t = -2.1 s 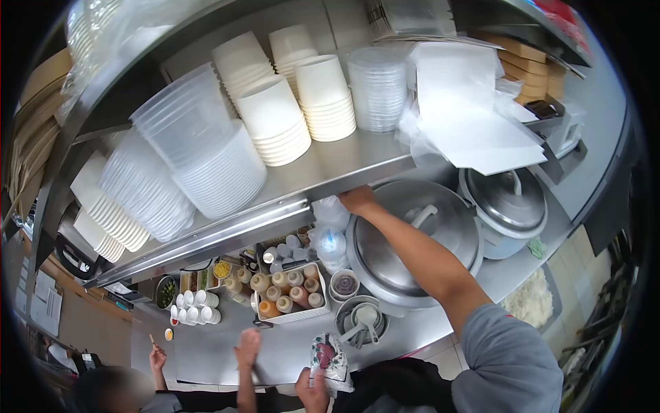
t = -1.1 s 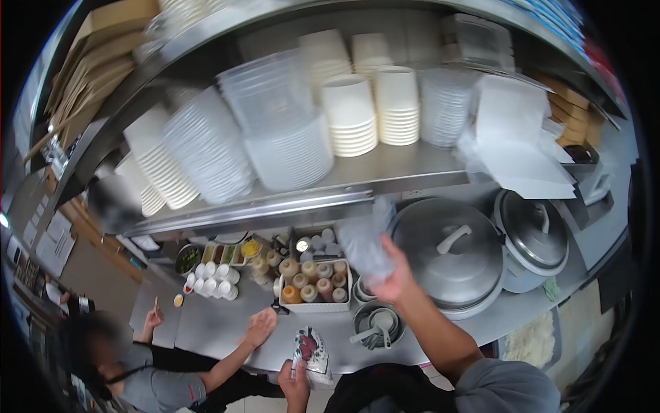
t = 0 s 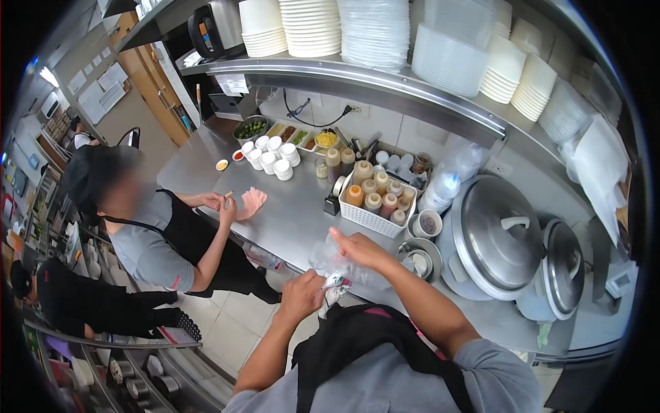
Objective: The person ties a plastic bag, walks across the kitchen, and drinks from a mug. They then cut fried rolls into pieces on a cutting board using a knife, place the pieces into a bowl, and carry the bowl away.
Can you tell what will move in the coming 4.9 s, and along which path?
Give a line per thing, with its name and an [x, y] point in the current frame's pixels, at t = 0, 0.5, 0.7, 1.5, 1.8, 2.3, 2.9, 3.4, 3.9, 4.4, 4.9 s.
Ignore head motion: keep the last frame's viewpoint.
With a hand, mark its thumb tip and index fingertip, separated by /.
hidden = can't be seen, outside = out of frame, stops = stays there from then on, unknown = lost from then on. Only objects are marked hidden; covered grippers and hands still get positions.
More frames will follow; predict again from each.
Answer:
leaf-patterned white food packet: [332, 290] [330, 286] [317, 287] [323, 288] [321, 271] [336, 254] hidden hidden [338, 269] [335, 254] [346, 272]
clear plastic bag: [344, 265] [347, 262] [357, 264] [363, 284] [348, 248] [345, 249] [351, 257] [343, 273] [334, 267] [327, 265] [341, 276]
left hand: [326, 285]/[322, 282] [318, 286]/[315, 283] [306, 287]/[303, 285] [312, 282]/[305, 281] [311, 268]/[315, 269] [327, 254]/[339, 253] [352, 269]/[344, 260] [343, 272]/[336, 266] [331, 260]/[331, 254] [328, 263]/[323, 251] [343, 272]/[340, 267]
right hand: [330, 234]/[340, 254] [346, 253]/[344, 249] [372, 254]/[375, 251] [356, 255]/[357, 252] [339, 282]/[334, 277] [338, 290]/[335, 289] [342, 281]/[340, 279] [357, 270]/[351, 269] [342, 285]/[351, 265] [342, 288]/[338, 287] [346, 274]/[337, 254]

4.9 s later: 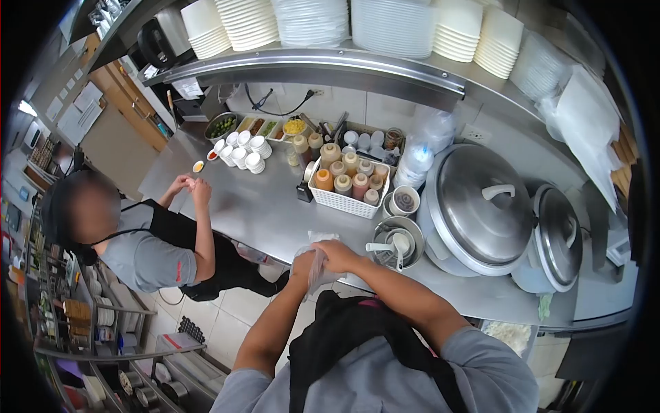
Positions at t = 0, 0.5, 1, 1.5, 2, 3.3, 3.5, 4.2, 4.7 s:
leaf-patterned white food packet: [324, 258] [317, 267] [328, 277] [338, 285] [326, 335] [237, 389] [191, 388] [106, 354] [112, 294]
clear plastic bag: [319, 263] [316, 262] [327, 246] [323, 282] [321, 328] [233, 390] [192, 390] [104, 352] [111, 293]
left hand: [320, 259]/[318, 254] [313, 250]/[305, 243] [323, 246]/[323, 243] [281, 264]/[277, 250] [280, 302]/[286, 310] [220, 405]/[224, 406] [204, 404]/[210, 406] [101, 349]/[102, 346] [103, 290]/[106, 293]
right hand: [322, 260]/[311, 241] [325, 242]/[322, 242] [316, 261]/[311, 239] [330, 262]/[324, 261] [308, 324]/[301, 317] [226, 390]/[225, 385] [190, 387]/[188, 384] [95, 350]/[96, 350] [109, 285]/[106, 287]

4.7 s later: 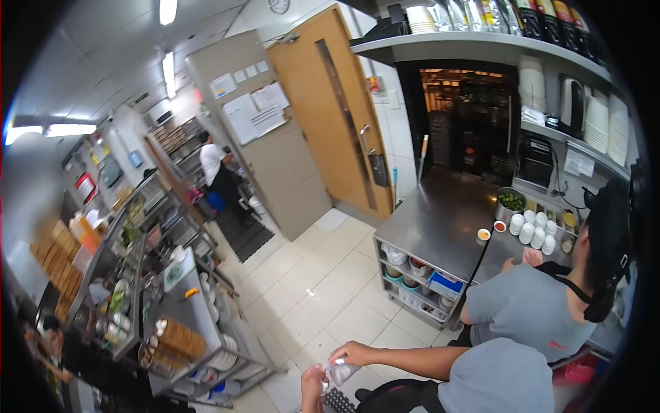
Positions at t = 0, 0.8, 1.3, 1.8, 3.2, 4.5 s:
leaf-patterned white food packet: [341, 373] [267, 259] [245, 216] [234, 207] [202, 196] [195, 228]
clear plastic bag: [340, 372] [305, 242] [244, 215] [233, 206] [202, 195] [195, 230]
left hand: [316, 363]/[323, 368] [314, 257]/[308, 255] [261, 231]/[260, 233] [249, 218]/[250, 221] [183, 230]/[179, 233] [258, 242]/[258, 244]
right hand: [340, 360]/[329, 360] [313, 259]/[311, 260] [263, 231]/[263, 233] [253, 217]/[254, 221] [215, 201]/[215, 202] [199, 243]/[202, 245]

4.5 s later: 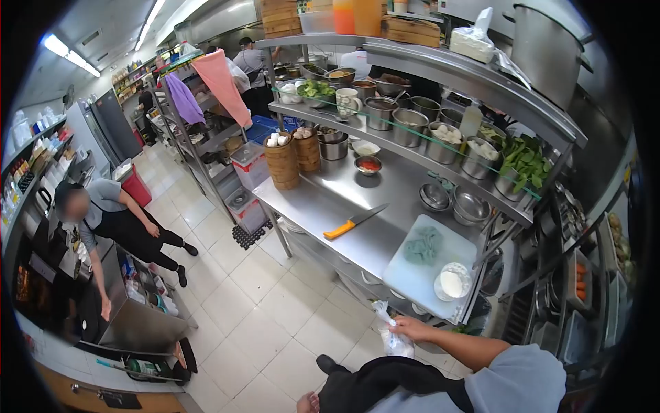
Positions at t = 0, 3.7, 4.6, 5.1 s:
leaf-patterned white food packet: [397, 343] [382, 217] stops
clear plastic bag: [394, 337] [298, 99] stops
green floral mug: [349, 101] hidden [259, 99] [259, 96]

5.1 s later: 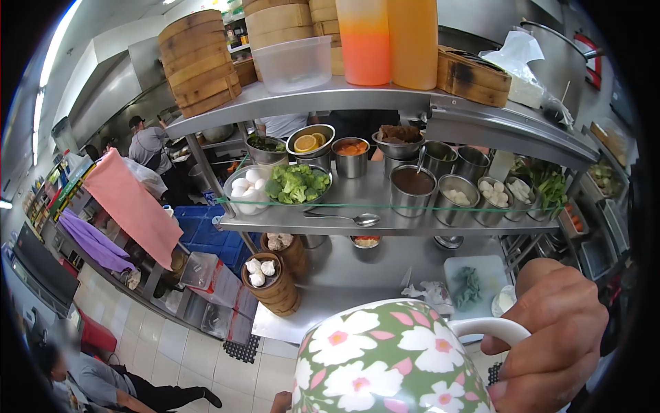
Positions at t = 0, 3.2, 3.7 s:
green floral mug: [387, 361] [348, 185] [348, 185]
metal spoon: [346, 218] hidden [316, 253]

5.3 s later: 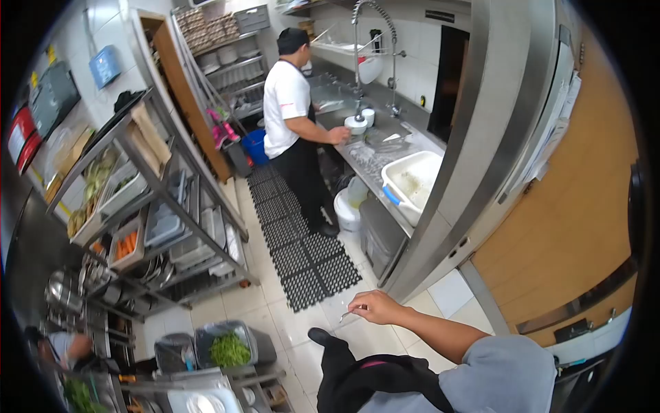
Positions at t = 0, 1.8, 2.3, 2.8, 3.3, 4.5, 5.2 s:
clear round tub of white paste: [205, 406] [205, 406] [205, 406] [205, 406] [205, 406] [205, 406] outside
left hand: [295, 404]/[297, 405] [286, 302]/[288, 303] [368, 399]/[369, 398] [441, 365]/[441, 365] [416, 409]/[415, 409] outside outside
right hand: [355, 310]/[352, 308] [360, 120]/[361, 117] [287, 291]/[282, 293] [312, 316]/[312, 314] outside [210, 407]/[213, 405] outside

